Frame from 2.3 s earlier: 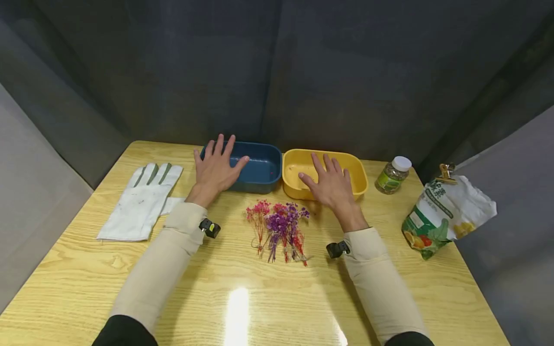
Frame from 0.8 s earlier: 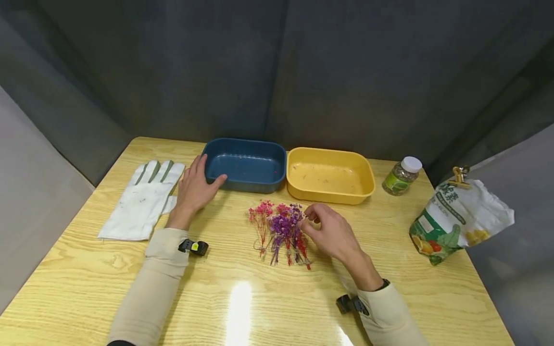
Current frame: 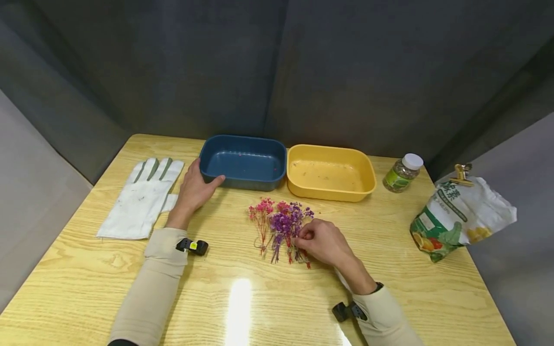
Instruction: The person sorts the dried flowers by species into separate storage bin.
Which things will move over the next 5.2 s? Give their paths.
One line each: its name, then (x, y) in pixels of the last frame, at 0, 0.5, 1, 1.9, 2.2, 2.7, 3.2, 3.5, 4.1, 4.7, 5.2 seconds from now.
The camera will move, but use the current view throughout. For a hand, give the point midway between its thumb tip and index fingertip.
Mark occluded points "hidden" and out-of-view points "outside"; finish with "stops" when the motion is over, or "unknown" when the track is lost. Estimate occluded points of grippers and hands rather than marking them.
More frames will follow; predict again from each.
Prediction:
purple dried flower sprig: (290, 219) (290, 219) (292, 215) (292, 215) (292, 212) (296, 207) (293, 210) stops
right hand: (304, 240) (303, 241) (306, 236) (303, 233) (306, 226) (310, 220) (305, 220) (305, 222) (304, 221) (300, 226) (302, 233)

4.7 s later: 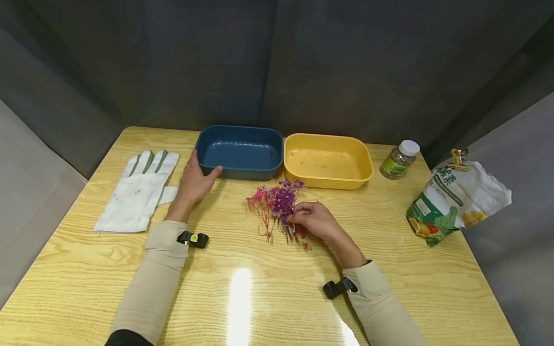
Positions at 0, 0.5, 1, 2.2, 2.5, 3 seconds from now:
purple dried flower sprig: (284, 201) (285, 201) (291, 199) (282, 144) (272, 138) (261, 143)
right hand: (297, 216) (299, 223) (300, 220) (295, 155) (285, 149) (278, 148)

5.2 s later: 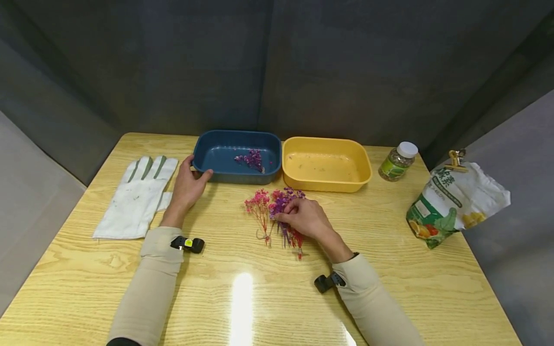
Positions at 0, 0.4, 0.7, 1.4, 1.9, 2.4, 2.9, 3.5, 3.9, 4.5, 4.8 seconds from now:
purple dried flower sprig: (281, 204) (281, 203) (284, 200) (289, 196) (290, 191) (278, 160) (269, 147) (265, 159) stops
right hand: (289, 216) (288, 217) (291, 214) (298, 210) (300, 200) (288, 171) (279, 158) (277, 155) (282, 159) (291, 178) (294, 192)

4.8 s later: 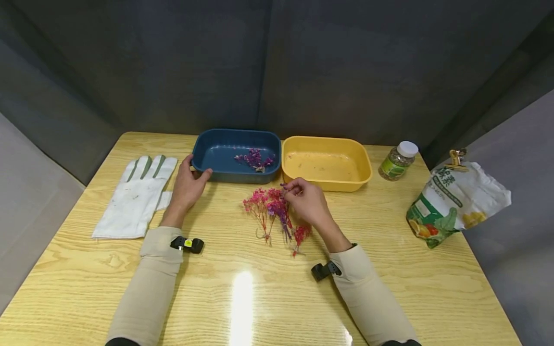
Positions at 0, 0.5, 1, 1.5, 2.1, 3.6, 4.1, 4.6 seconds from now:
long purple dried flower sprig: (282, 210) (282, 210) (284, 205) (285, 203) (286, 203) (290, 194) (295, 181) (286, 165)
right hand: (294, 192) (294, 209) (290, 219) (294, 218) (297, 215) (296, 216) (296, 205) (291, 184)

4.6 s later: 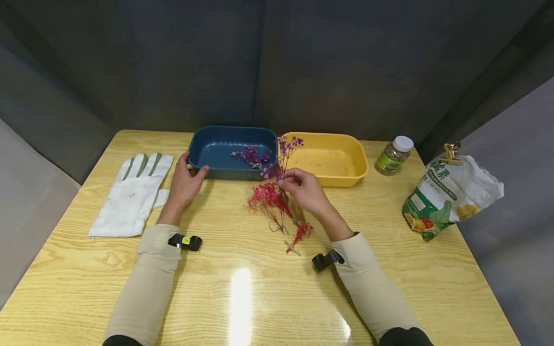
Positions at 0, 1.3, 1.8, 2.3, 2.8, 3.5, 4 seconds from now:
long purple dried flower sprig: (282, 161) (243, 151) stops
left hand: (208, 158) (208, 159) (207, 156) (221, 150) (254, 164) (279, 193) (285, 206)
right hand: (288, 180) (277, 148) (293, 155) (310, 168) (328, 169) (354, 168) (365, 169)

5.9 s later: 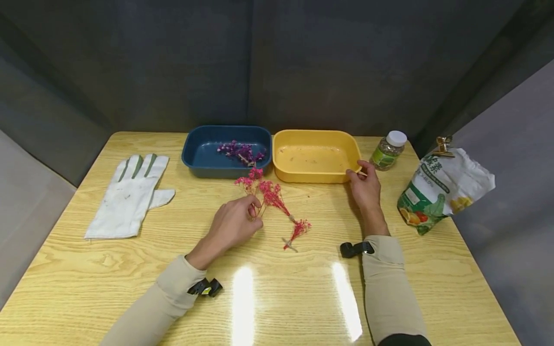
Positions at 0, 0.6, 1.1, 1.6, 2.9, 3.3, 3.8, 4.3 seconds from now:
pink dried flower sprig with pale stems: (252, 186) (268, 151) (281, 136) (292, 134) (299, 152) stops
small red dried flower sprig: (298, 231) (298, 231) (298, 231) (298, 231) (298, 231) (298, 231) (286, 235) (269, 235)
left hand: (267, 212) (282, 177) (294, 159) (301, 154) (291, 191) (291, 202) (287, 208) (277, 203)

